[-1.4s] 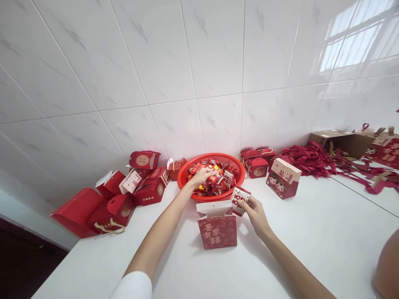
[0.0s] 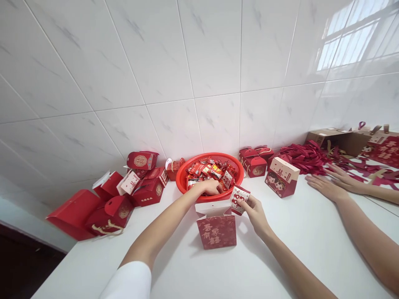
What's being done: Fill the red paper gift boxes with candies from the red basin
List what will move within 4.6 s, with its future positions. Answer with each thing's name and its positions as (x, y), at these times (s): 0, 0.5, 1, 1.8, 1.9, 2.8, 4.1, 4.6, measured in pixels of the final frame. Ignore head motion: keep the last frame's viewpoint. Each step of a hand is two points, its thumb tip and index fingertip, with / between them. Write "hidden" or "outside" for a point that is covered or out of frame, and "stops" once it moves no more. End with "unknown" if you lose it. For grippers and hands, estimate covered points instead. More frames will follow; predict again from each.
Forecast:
left hand: (216, 196)/(223, 198) (219, 195)/(217, 198) (214, 199)/(221, 201) (220, 170)/(216, 177) (220, 171)/(218, 175) (236, 204)/(242, 192) (193, 161)/(192, 166) (189, 172)/(189, 166)

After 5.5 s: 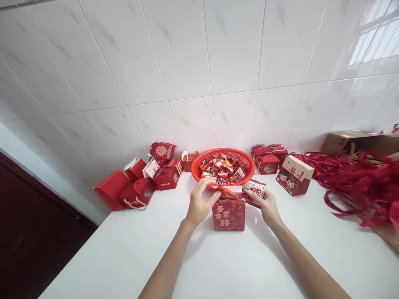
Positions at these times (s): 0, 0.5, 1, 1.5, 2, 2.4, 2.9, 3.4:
white and red candy packet: (254, 191) (255, 192) (255, 181) (230, 184) hidden hidden hidden hidden
left hand: (217, 191)/(217, 186) (221, 196)/(226, 189) (221, 202)/(228, 200) (220, 203)/(220, 201) (222, 205)/(223, 194) (221, 205)/(221, 189) (214, 202)/(216, 202) (215, 204)/(212, 191)
right hand: (248, 190)/(248, 186) (248, 190)/(248, 186) (246, 186)/(246, 176) (224, 189)/(232, 189) (223, 190)/(222, 191) (235, 204)/(235, 183) (236, 198)/(232, 200) (236, 198)/(234, 204)

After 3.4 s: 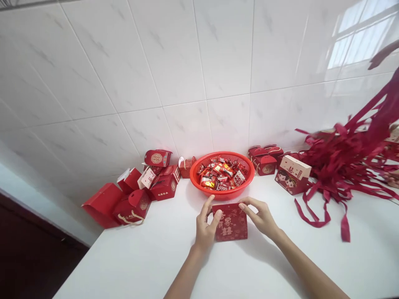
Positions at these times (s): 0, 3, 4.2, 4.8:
red gift box with gold characters: (230, 222) (277, 176) stops
red gift box with oval window: (102, 205) (72, 198) (216, 219) (216, 212)
left hand: (219, 211)/(214, 197) (52, 192)/(45, 192) (211, 192)/(214, 187) (206, 191)/(207, 195)
right hand: (241, 203)/(239, 209) (214, 243)/(208, 241) (230, 212)/(224, 212) (229, 215)/(226, 204)

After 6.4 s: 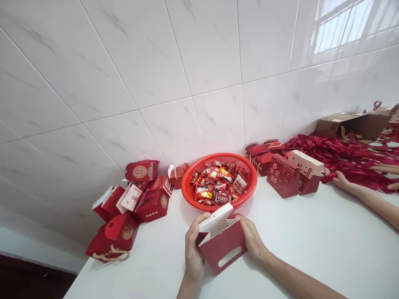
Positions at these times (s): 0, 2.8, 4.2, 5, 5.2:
white and red candy packet with small candies: (239, 184) (239, 184) (238, 165) stops
left hand: (197, 223)/(207, 215) (231, 184)/(227, 183) (226, 210)/(230, 201) (227, 191)/(229, 189) (224, 184)/(225, 180)
right hand: (235, 216)/(236, 229) (239, 214)/(233, 222) (235, 163)/(237, 166) stops

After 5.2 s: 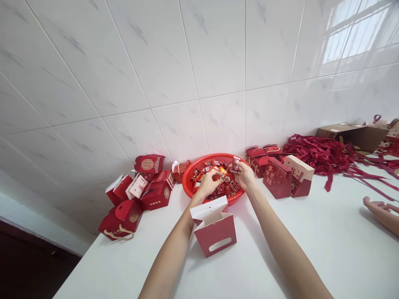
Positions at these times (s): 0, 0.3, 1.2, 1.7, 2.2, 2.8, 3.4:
left hand: (221, 180)/(223, 177) (220, 178)/(221, 170) (224, 198)/(229, 195) (226, 203)/(231, 197) unknown

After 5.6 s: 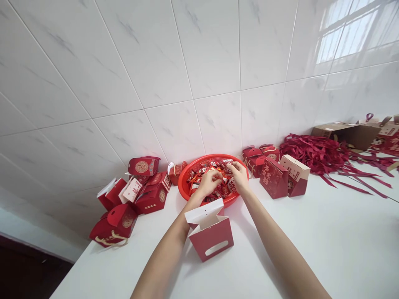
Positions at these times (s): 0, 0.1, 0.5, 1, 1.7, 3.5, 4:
left hand: (222, 183)/(222, 181) (220, 177)/(218, 174) (221, 177)/(218, 178) unknown
right hand: (227, 164)/(227, 166) (226, 164)/(227, 166) (221, 170)/(226, 170) (226, 165)/(230, 166) (223, 165)/(231, 170) stops

